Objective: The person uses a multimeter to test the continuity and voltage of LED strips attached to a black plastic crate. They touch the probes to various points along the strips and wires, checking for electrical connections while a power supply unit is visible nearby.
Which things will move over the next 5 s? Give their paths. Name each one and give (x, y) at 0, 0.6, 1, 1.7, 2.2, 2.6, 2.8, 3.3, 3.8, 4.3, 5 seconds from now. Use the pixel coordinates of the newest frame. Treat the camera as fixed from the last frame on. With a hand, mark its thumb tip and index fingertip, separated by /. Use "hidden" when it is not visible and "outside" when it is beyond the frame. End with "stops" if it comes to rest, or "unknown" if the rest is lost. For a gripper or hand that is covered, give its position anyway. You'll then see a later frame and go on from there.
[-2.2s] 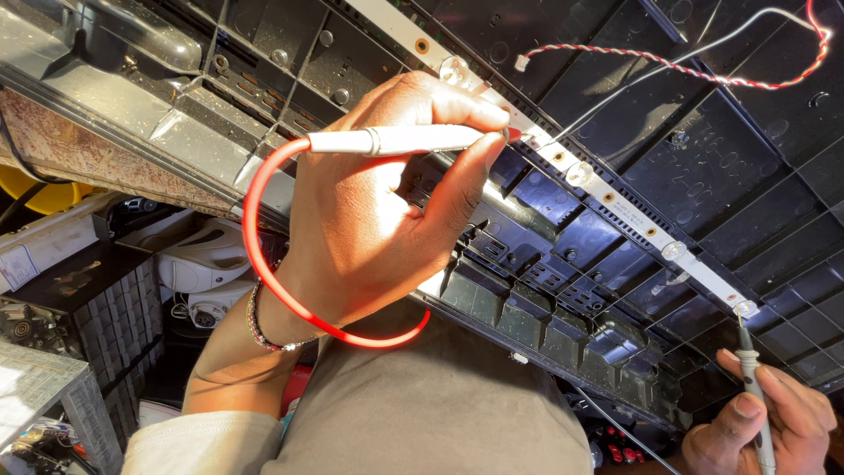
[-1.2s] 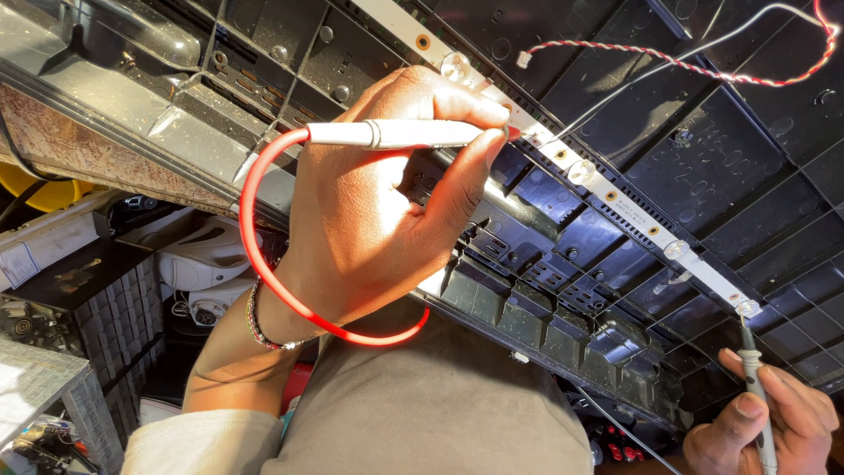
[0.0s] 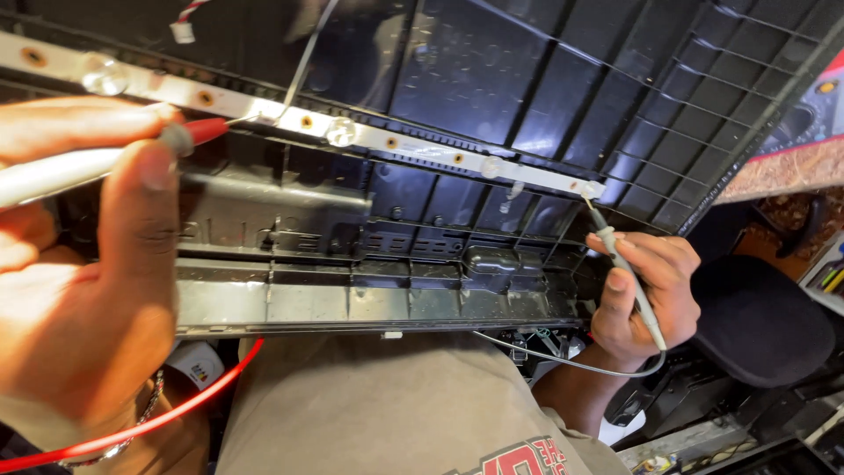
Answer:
red-tipped multimeter probe: (82, 166) (111, 169) (105, 171) (109, 171) (114, 172) (114, 172) (116, 172) (111, 175) (114, 175) (115, 171) (128, 171)
black-tipped multimeter probe: (626, 276) (640, 280) (638, 281) (640, 282) (655, 290) (655, 288) (656, 288) (655, 288) (642, 286) stops
left hand: (222, 155)/(240, 143) (154, 155)/(156, 137) (152, 156)/(150, 137) (159, 151)/(156, 137) (167, 156)/(160, 136) (170, 158)/(165, 134) (174, 155)/(165, 134) (166, 157)/(159, 136) (168, 159)/(165, 137) (169, 154)/(165, 136) (185, 150)/(171, 139)
right hand: (619, 274)/(618, 249) (633, 274)/(624, 253) (632, 273)/(625, 252) (637, 277)/(623, 255) (652, 283)/(640, 261) (654, 276)/(648, 256) (654, 277)/(648, 257) (653, 280)/(645, 256) (633, 282)/(629, 256) stops

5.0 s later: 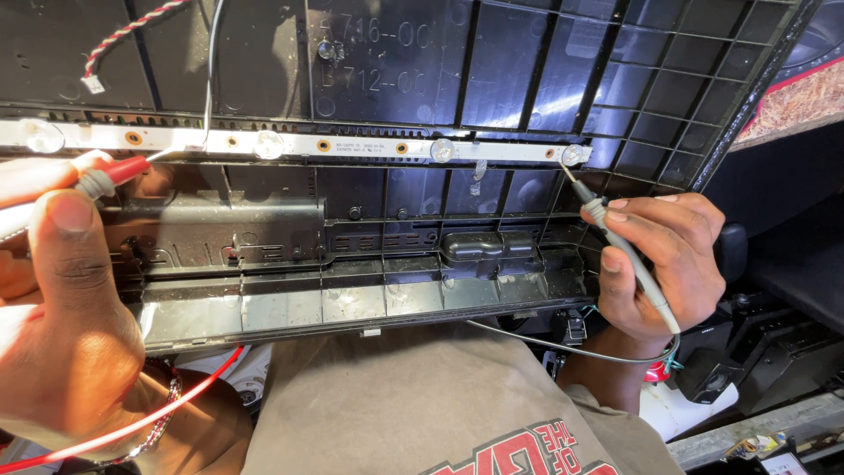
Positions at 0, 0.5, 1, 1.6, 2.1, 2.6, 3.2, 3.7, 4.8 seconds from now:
black-tipped multimeter probe: (626, 252) (580, 285) (531, 254) (529, 249) (526, 246) (527, 250) (525, 246) stops
left hand: (59, 191)/(76, 180) (66, 185)/(86, 178) (72, 186)/(82, 175) (73, 179)/(87, 169) (79, 180)/(79, 170) (77, 179)/(81, 169) (78, 181)/(93, 168) (75, 179)/(93, 169) (63, 184)/(80, 180)
right hand: (614, 251)/(612, 219) (573, 299)/(565, 255) (524, 268)/(523, 229) (519, 263)/(520, 223) (514, 265)/(517, 221) (519, 265)/(518, 227) (516, 263)/(517, 224) stops

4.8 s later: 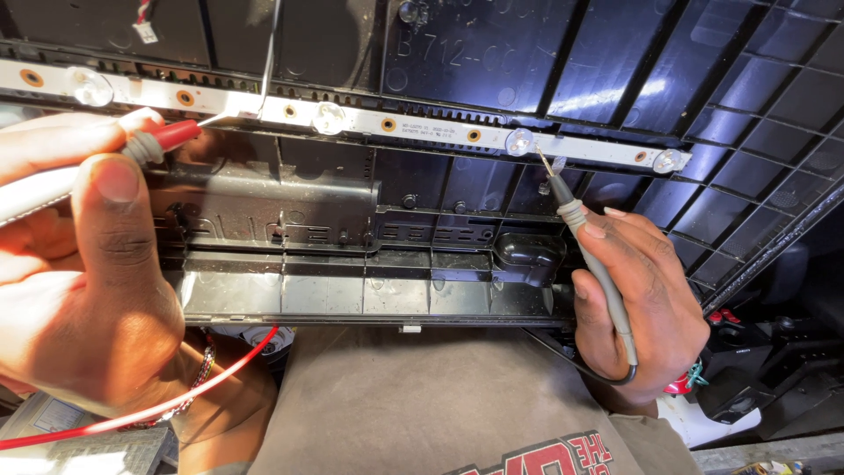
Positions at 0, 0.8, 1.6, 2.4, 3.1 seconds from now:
red-tipped multimeter probe: (55, 185) (45, 181) outside outside outside
left hand: (107, 149)/(126, 142) (103, 145)/(140, 130) (59, 160)/(90, 145) (32, 182)/(91, 168) (50, 149)/(80, 133)
right hand: (585, 275)/(590, 234) (584, 275)/(595, 225) (569, 280)/(590, 225) (565, 277)/(592, 222) (562, 287)/(585, 230)

